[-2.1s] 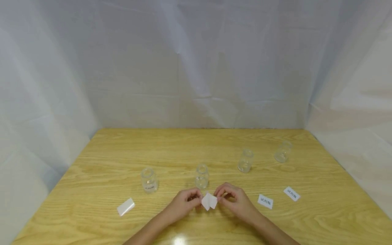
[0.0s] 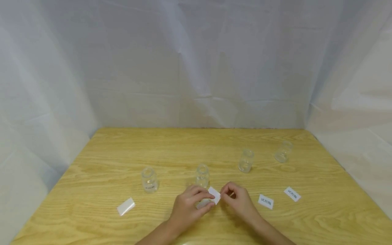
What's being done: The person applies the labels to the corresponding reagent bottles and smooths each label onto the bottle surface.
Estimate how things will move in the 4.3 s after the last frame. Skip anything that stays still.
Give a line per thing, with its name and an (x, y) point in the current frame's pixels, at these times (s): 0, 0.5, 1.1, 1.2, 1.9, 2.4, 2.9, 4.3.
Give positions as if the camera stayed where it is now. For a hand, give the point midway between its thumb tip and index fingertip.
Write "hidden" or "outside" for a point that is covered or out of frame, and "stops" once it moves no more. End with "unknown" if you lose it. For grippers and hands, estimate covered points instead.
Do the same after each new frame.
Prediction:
white printed sticker label: (214, 195) (213, 199) (212, 195) (213, 192) (209, 190) (206, 188) stops
left hand: (209, 198) (209, 198) (205, 194) (204, 191) (199, 188) (195, 186) (194, 183) (193, 181)
right hand: (215, 193) (210, 195) (210, 191) (213, 188) (209, 185) (206, 186) (205, 185) (205, 183)

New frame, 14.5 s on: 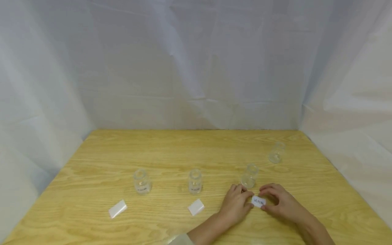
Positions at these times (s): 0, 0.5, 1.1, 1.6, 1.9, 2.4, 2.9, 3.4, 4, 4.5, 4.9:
white printed sticker label: (258, 201) (258, 200) (262, 200) (263, 201) (263, 200) (259, 197) (260, 196) (261, 192) (263, 187) (262, 188) (259, 189)
white label backing paper: hidden hidden hidden hidden hidden hidden (258, 196) (253, 194) (248, 195) (252, 205) (252, 207)
left hand: (246, 196) (246, 196) (249, 197) (252, 197) (252, 197) (251, 193) (250, 191) (241, 190) (235, 193) (237, 201) (239, 196)
right hand: (252, 199) (252, 196) (256, 190) (255, 190) (255, 190) (254, 192) (253, 191) (258, 187) (263, 183) (262, 184) (259, 186)

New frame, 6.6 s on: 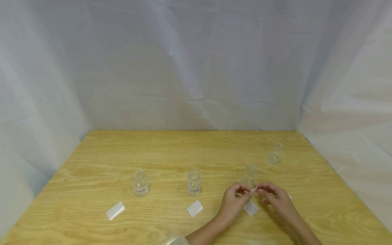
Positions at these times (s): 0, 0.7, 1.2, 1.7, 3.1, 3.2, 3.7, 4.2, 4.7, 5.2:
white printed sticker label: (253, 191) (252, 189) (252, 187) (250, 186) (248, 184) stops
left hand: (245, 189) (240, 186) (239, 183) (239, 181) (237, 180) (237, 179) (240, 175) stops
right hand: (251, 186) (250, 187) (250, 185) (249, 184) (249, 179) stops

